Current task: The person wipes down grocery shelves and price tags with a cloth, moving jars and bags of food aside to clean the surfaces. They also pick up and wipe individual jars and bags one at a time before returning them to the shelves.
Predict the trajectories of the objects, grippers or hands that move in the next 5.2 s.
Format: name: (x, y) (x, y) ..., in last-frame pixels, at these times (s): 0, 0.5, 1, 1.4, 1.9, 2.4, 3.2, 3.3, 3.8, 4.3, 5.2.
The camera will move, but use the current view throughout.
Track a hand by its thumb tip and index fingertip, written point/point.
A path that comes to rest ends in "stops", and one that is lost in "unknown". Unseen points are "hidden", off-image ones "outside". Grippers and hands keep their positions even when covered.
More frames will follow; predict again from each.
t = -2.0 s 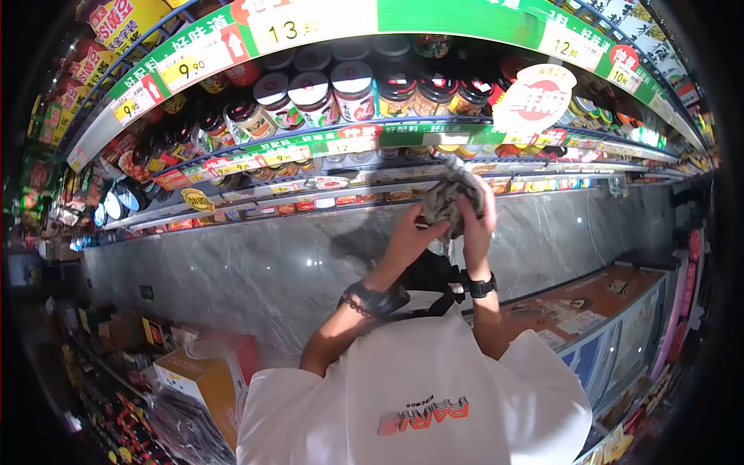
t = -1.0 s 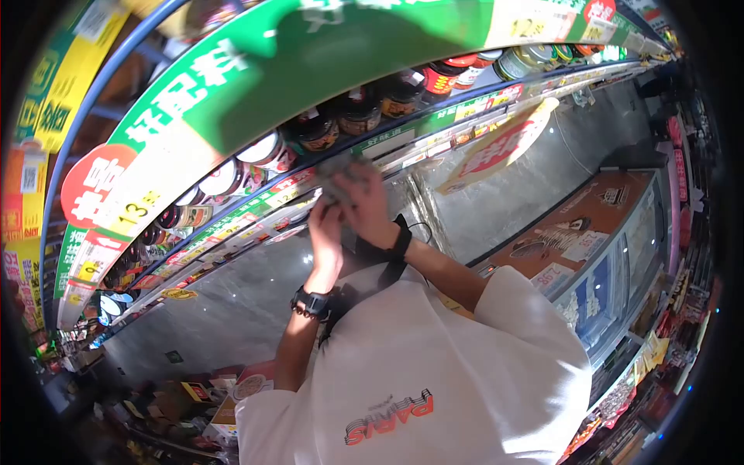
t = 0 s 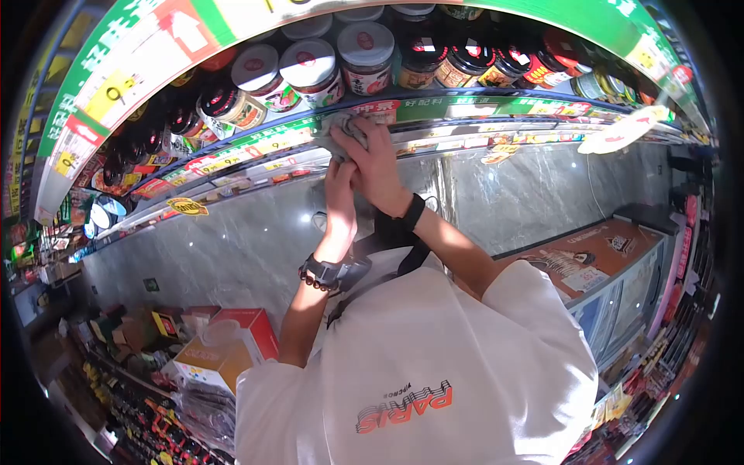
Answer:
gray cleaning cloth: (342, 135) (405, 192) (249, 185) (308, 154) (229, 170) (289, 154) (201, 183) (213, 182) (239, 218) (148, 258) (195, 265)
left hand: (351, 163)/(353, 155) (397, 235)/(406, 204) (266, 222)/(262, 190) (317, 192)/(306, 156) (242, 191)/(244, 174) (304, 185)/(296, 155) (217, 199)/(220, 181) (228, 202)/(234, 179) (249, 249)/(255, 231) (158, 287)/(157, 267) (204, 300)/(206, 285)
right hand: (347, 159)/(337, 127) (408, 203)/(420, 185) (261, 210)/(245, 183) (304, 165)/(306, 138) (233, 191)/(218, 164) (290, 162)/(291, 137) (204, 197)/(187, 181) (219, 192)/(205, 174) (237, 225)/(225, 209) (157, 267)/(136, 255) (201, 274)/(182, 261)

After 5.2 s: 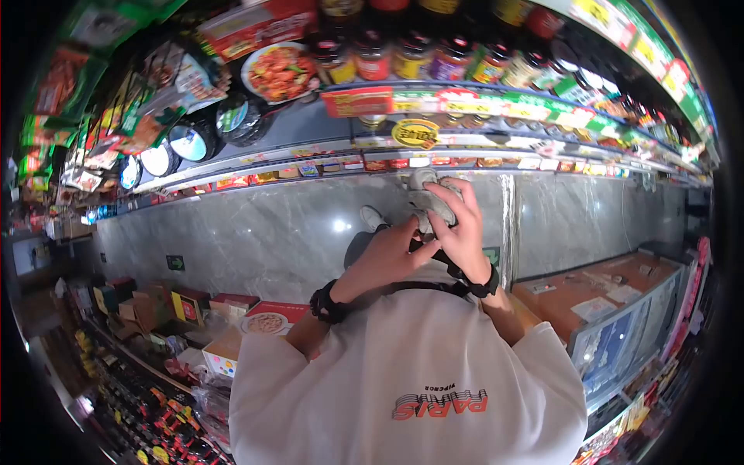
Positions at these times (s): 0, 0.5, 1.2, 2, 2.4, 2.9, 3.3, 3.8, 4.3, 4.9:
gray cleaning cloth: (431, 201) (482, 225) (395, 179) (367, 148) (379, 144) (381, 149) (401, 180) (417, 142) (432, 142) (462, 143)
left hand: (433, 247)/(419, 233) (484, 257)/(467, 250) (385, 162)/(388, 164) (357, 134)/(365, 138) (370, 129)/(376, 136) (374, 135)/(381, 138) (397, 152)/(400, 147) (411, 127)/(413, 135) (422, 129)/(421, 136) (450, 127)/(453, 133)
right hand: (435, 214)/(430, 188) (485, 231)/(490, 209) (390, 181)/(391, 157) (360, 152)/(374, 142) (374, 146)/(389, 137) (376, 149)/(387, 142) (405, 143)/(412, 141) (422, 139)/(427, 136) (433, 141)/(437, 138) (466, 140)/(470, 132)

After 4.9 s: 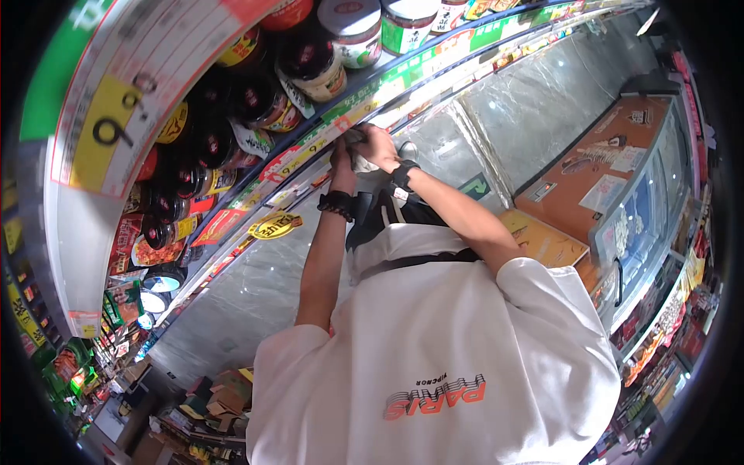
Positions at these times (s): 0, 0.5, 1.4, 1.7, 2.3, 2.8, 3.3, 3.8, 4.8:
gray cleaning cloth: (357, 142) (356, 148) (396, 110) (428, 93) (384, 114) (412, 103) (465, 76) (391, 111) (478, 64)
left hand: (337, 134)/(347, 132) (333, 134)/(345, 134) (380, 102)/(386, 103) (417, 83)/(420, 83) (386, 132)/(379, 122) (409, 101)/(399, 98) (459, 54)/(448, 62) (392, 100)/(391, 102) (456, 56)/(463, 69)
right hand: (354, 143)/(356, 129) (349, 147)/(353, 130) (399, 110)/(398, 104) (429, 90)/(430, 81) (389, 116)/(394, 111) (416, 98)/(418, 99) (459, 73)/(458, 68) (400, 108)/(397, 101) (488, 61)/(489, 57)

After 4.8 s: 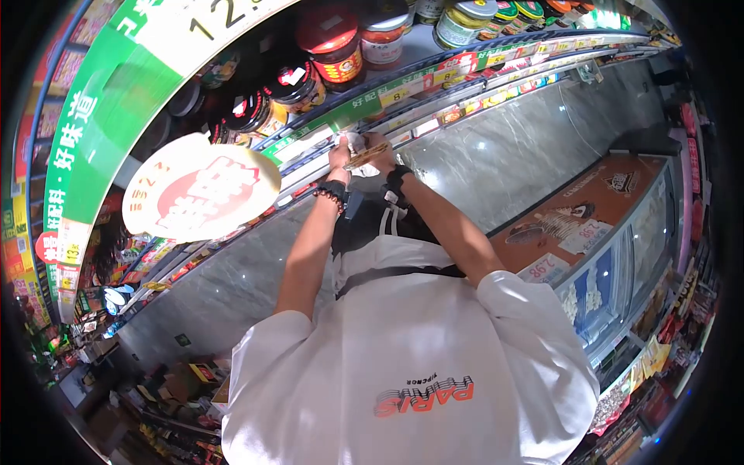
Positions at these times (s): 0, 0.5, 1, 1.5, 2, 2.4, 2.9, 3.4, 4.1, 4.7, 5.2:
gray cleaning cloth: (357, 145) (342, 157) (349, 151) (382, 138) (373, 139) (360, 142) (397, 133) (400, 130) (418, 124) (401, 127) (427, 113)
left hand: (340, 135)/(351, 147) (325, 143)/(333, 149) (337, 140)/(343, 151) (370, 123)/(366, 134) (355, 129)/(368, 135) (350, 133)/(360, 139) (381, 119)/(379, 125) (391, 123)/(391, 129) (406, 105)/(403, 110) (387, 115)/(388, 125) (415, 100)/(418, 109)
right hand: (353, 148)/(361, 141) (336, 152)/(342, 144) (345, 152)/(353, 150) (381, 136)/(383, 128) (370, 142)/(375, 133) (358, 144)/(363, 141) (396, 128)/(399, 122) (401, 131)/(403, 116) (413, 114)/(420, 109) (399, 123)/(401, 115) (428, 112)/(428, 100)

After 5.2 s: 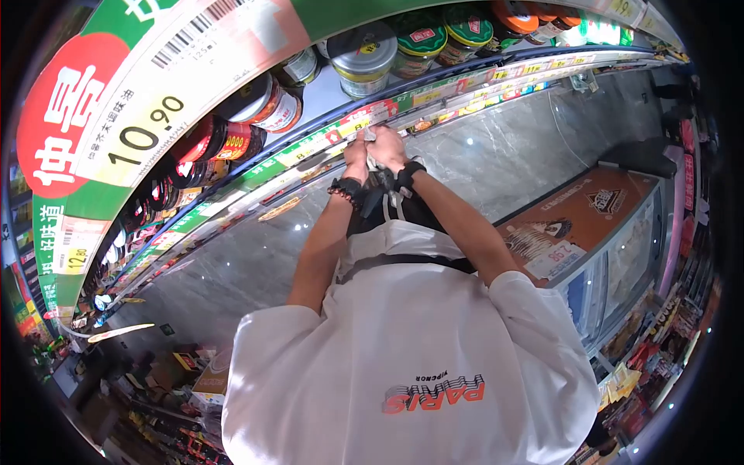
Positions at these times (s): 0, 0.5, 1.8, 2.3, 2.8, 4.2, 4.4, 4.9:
gray cleaning cloth: (370, 142) (354, 155) (382, 137) (371, 142) (416, 127) (436, 116) (440, 120) (474, 147)
left hand: (358, 127)/(364, 135) (347, 144)/(353, 147) (373, 125)/(374, 128) (364, 129)/(366, 137) (405, 111)/(404, 122) (426, 101)/(419, 106) (427, 104)/(418, 108) (460, 134)/(450, 139)
right hand: (368, 143)/(371, 127) (355, 161)/(357, 147) (381, 136)/(383, 127) (371, 145)/(374, 132) (418, 123)/(418, 111) (442, 114)/(440, 104) (448, 116)/(446, 105) (486, 147)/(481, 127)

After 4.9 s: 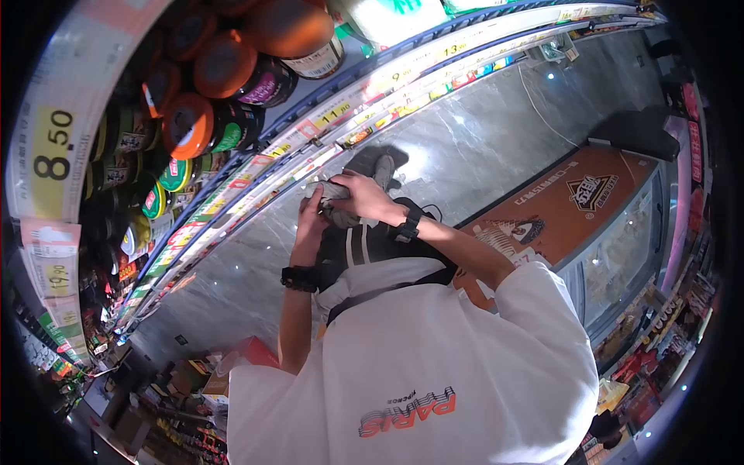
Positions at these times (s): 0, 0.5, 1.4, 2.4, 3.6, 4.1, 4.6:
gray cleaning cloth: (334, 200) (331, 231) (398, 269) (550, 46) (448, 75) (510, 69) (510, 7)
left hand: (318, 188)/(322, 187) (307, 220)/(329, 209) (381, 253)/(383, 236) (476, 106)/(469, 88) (424, 95)/(376, 72) (466, 60)/(452, 50) (511, 52)/(481, 12)
right hand: (335, 205)/(330, 181) (337, 250)/(330, 205) (408, 286)/(381, 246) (554, 52)/(554, 10) (500, 88)/(462, 29) (530, 94)/(508, 32) (529, 38)/outside

